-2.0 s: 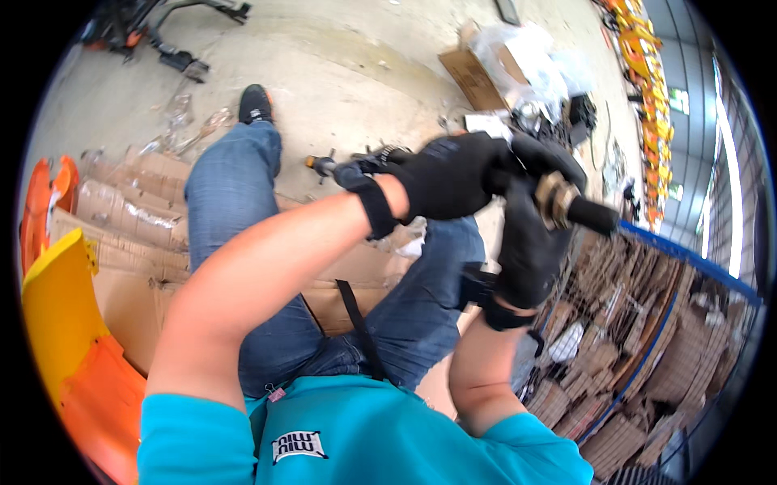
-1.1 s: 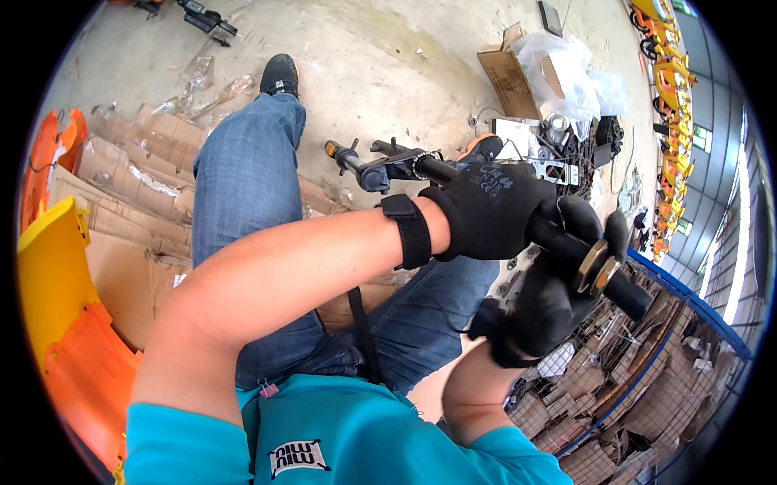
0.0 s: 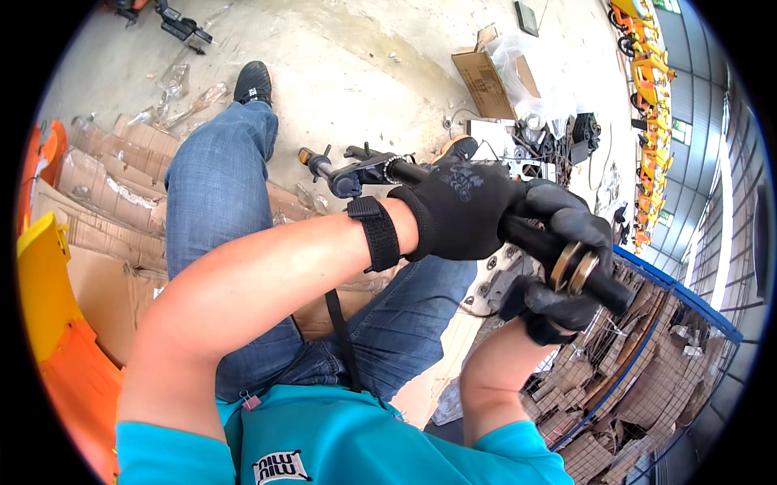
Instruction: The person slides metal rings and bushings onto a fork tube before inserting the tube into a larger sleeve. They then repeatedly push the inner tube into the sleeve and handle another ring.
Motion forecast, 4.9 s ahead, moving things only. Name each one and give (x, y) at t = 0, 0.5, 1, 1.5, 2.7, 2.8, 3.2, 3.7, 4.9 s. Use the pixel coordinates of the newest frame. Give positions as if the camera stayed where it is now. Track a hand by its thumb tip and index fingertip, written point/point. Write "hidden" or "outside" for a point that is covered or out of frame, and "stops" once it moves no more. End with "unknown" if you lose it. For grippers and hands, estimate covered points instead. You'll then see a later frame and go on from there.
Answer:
black metal fork tube assembly: (515, 230) (507, 233) (502, 232) (497, 220) (506, 212) (504, 214) (503, 197) (512, 204) (503, 179)
large brass hex nut: (566, 266) (564, 264) (553, 260) (562, 244) (563, 245) (559, 245) (570, 225) (566, 231) (577, 199)
small brass hex nut: (583, 273) (572, 275) (556, 265) (563, 258) (569, 247) (569, 247) (577, 233) (573, 231) (576, 207)
left hand: (502, 233)/(511, 211) (507, 230)/(517, 201) (499, 231)/(527, 202) (504, 218)/(508, 196) (508, 211)/(535, 190) (516, 209)/(554, 183) (511, 195)/(503, 178) (521, 211)/(556, 170) (512, 184)/(520, 159)
right hand: (526, 296)/(559, 220) (530, 241)/(557, 227) (513, 305)/(529, 240) (550, 217)/(555, 193) (517, 278)/(554, 192) (517, 280)/(543, 217) (547, 177)/(562, 167) (529, 271)/(541, 200) (542, 162)/(558, 150)

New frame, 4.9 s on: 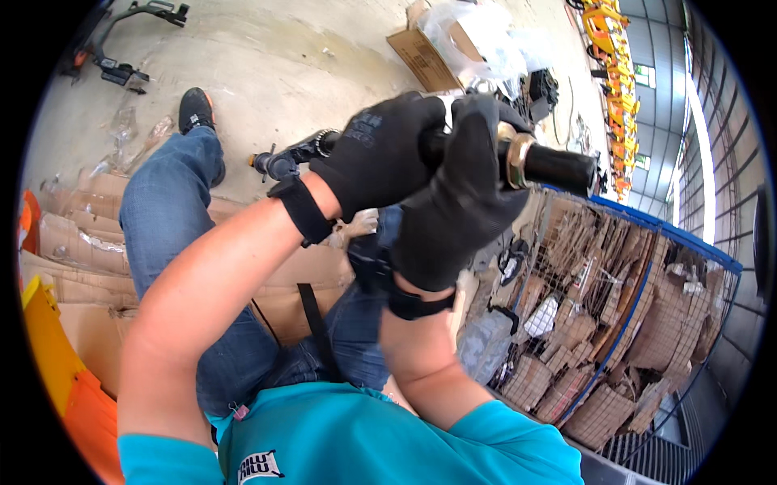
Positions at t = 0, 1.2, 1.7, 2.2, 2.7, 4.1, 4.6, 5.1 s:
black metal fork tube assembly: (435, 147) (428, 124) (415, 135) (428, 150) (496, 115) (429, 132) stops
large brass hex nut: (504, 148) (483, 128) (487, 138) (479, 155) (473, 116) (480, 132) (461, 122) (463, 126)
small brass hex nut: (520, 160) (487, 122) (498, 143) (484, 155) (474, 116) (504, 137) stops
left hand: (445, 150)/(449, 124) (442, 152)/(454, 118) (453, 145)/(462, 112) (449, 162)/(473, 126) (436, 144)/(437, 108) (433, 145)/(430, 126) stops
right hand: (453, 118)/(472, 102) (433, 159)/(463, 73) (434, 117)/(472, 98) (444, 200)/(446, 119) (437, 114)/(494, 81) (486, 157)/(523, 106) (476, 153)/(523, 111) (491, 161)/(533, 110)

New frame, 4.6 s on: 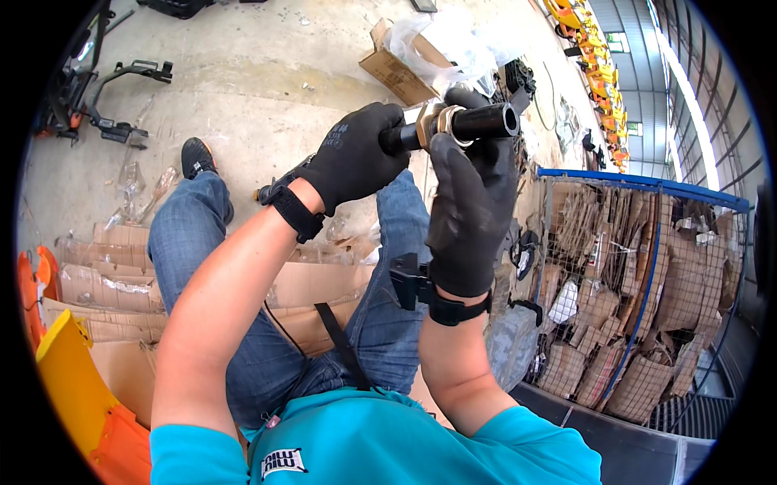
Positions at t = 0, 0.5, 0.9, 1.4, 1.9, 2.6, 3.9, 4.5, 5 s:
black metal fork tube assembly: (398, 138) (401, 137) (398, 137) (396, 134) (398, 135) (395, 136) (401, 137) (407, 136) (402, 123)
large brass hex nut: (426, 125) (429, 128) (425, 126) (423, 122) (424, 120) (423, 127) (430, 127) (436, 127) (434, 108)
right hand: (427, 145)/(462, 101) (441, 148)/(469, 98) (444, 139)/(458, 114) (439, 142)/(477, 79) (424, 149)/(469, 78) (460, 149)/(491, 73) (442, 149)/(472, 74) (442, 156)/(483, 72) (451, 134)/(468, 57)

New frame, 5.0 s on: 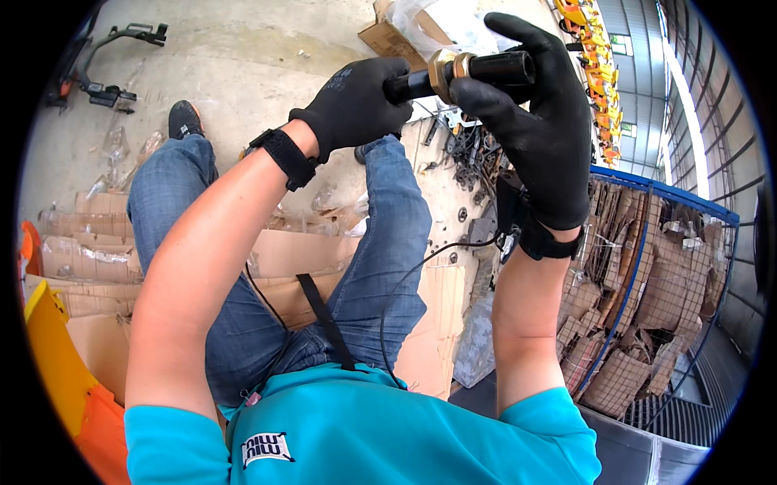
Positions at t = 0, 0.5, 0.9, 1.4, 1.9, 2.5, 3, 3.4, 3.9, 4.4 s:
right hand: (463, 95)/(487, 22) (466, 97)/(497, 17) (459, 105)/(495, 24) (456, 91)/(484, 15) (459, 93)/(489, 23) (459, 95)/(498, 14) (451, 86)/(489, 19) (462, 85)/(492, 21) stops

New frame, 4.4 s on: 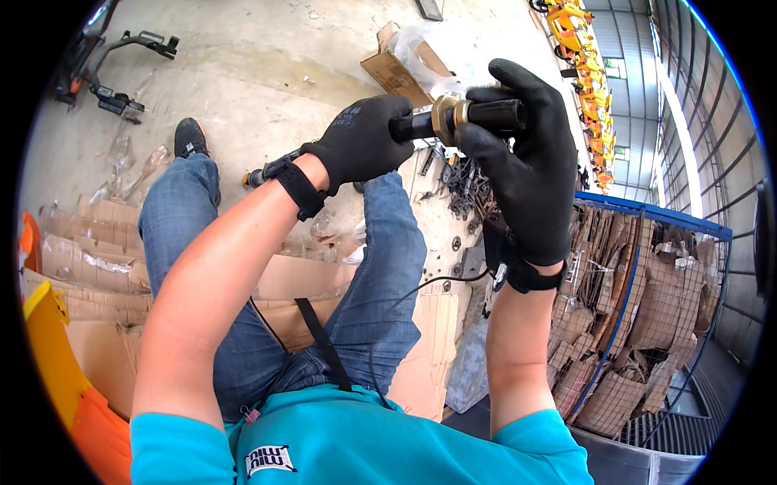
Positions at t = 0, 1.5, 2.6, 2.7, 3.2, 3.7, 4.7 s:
black metal fork tube assembly: (409, 126) (409, 128) (413, 102) (408, 93) (338, 82) (320, 62) (317, 46)
large brass hex nut: (441, 120) (442, 121) (381, 107) (380, 93) (321, 106) (332, 89) (316, 90)
small brass hex nut: (461, 115) (462, 113) (458, 131) (455, 126) (452, 169) (442, 147) (441, 157)
left hand: (405, 144)/(409, 124) (410, 147)/(408, 130) (402, 153)/(413, 141) (396, 149)/(403, 145) (355, 153)/(359, 141) (345, 156)/(349, 144) (335, 173)/(340, 158)
right hand: (455, 137)/(495, 68) (458, 135)/(485, 76) (439, 151)/(488, 103) (431, 136)/(499, 91) (424, 187)/(495, 127) (413, 155)/(480, 111) (413, 176)/(468, 137)

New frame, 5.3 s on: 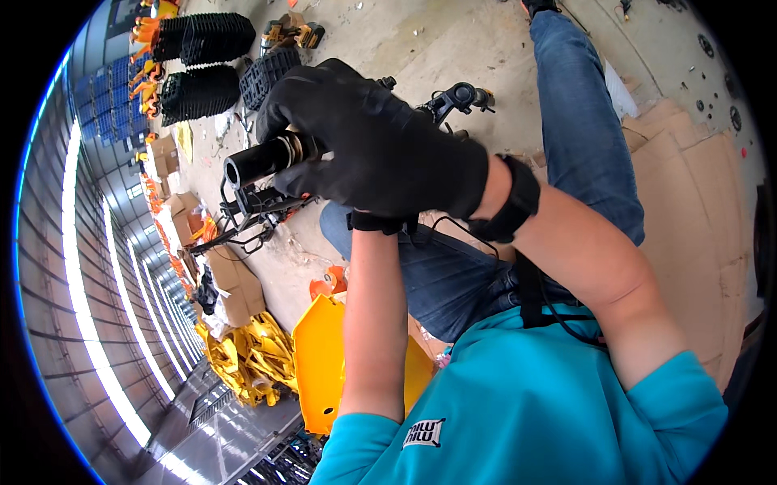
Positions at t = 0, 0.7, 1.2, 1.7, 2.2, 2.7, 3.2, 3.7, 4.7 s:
black metal fork tube assembly: (273, 155) (399, 115) (394, 114) (263, 156) (371, 110) (428, 103) (470, 111) (423, 146) (405, 108)
large brass hex nut: (310, 147) (272, 150) (260, 165) (296, 148) (380, 133) (440, 83) (502, 98) (505, 125) (458, 50)
small brass hex nut: (294, 150) (265, 142) (255, 149) (273, 136) (311, 164) (349, 130) (368, 168) (361, 154) (348, 125)
left hand: (403, 130)/(393, 117) (393, 132)/(381, 118) (389, 138)/(375, 123) (397, 125)/(382, 109) (428, 99)/(412, 78) (451, 102)/(428, 85) (474, 120)/(453, 103) (480, 131)/(458, 119) (454, 94)/(434, 91)
right hand: (291, 178)/(280, 122) (272, 163)/(269, 110) (265, 162)/(261, 127) (280, 157)/(270, 112) (347, 159)/(280, 137) (370, 153)/(338, 109) (417, 202)/(320, 139) (395, 194)/(355, 170) (370, 154)/(340, 119)

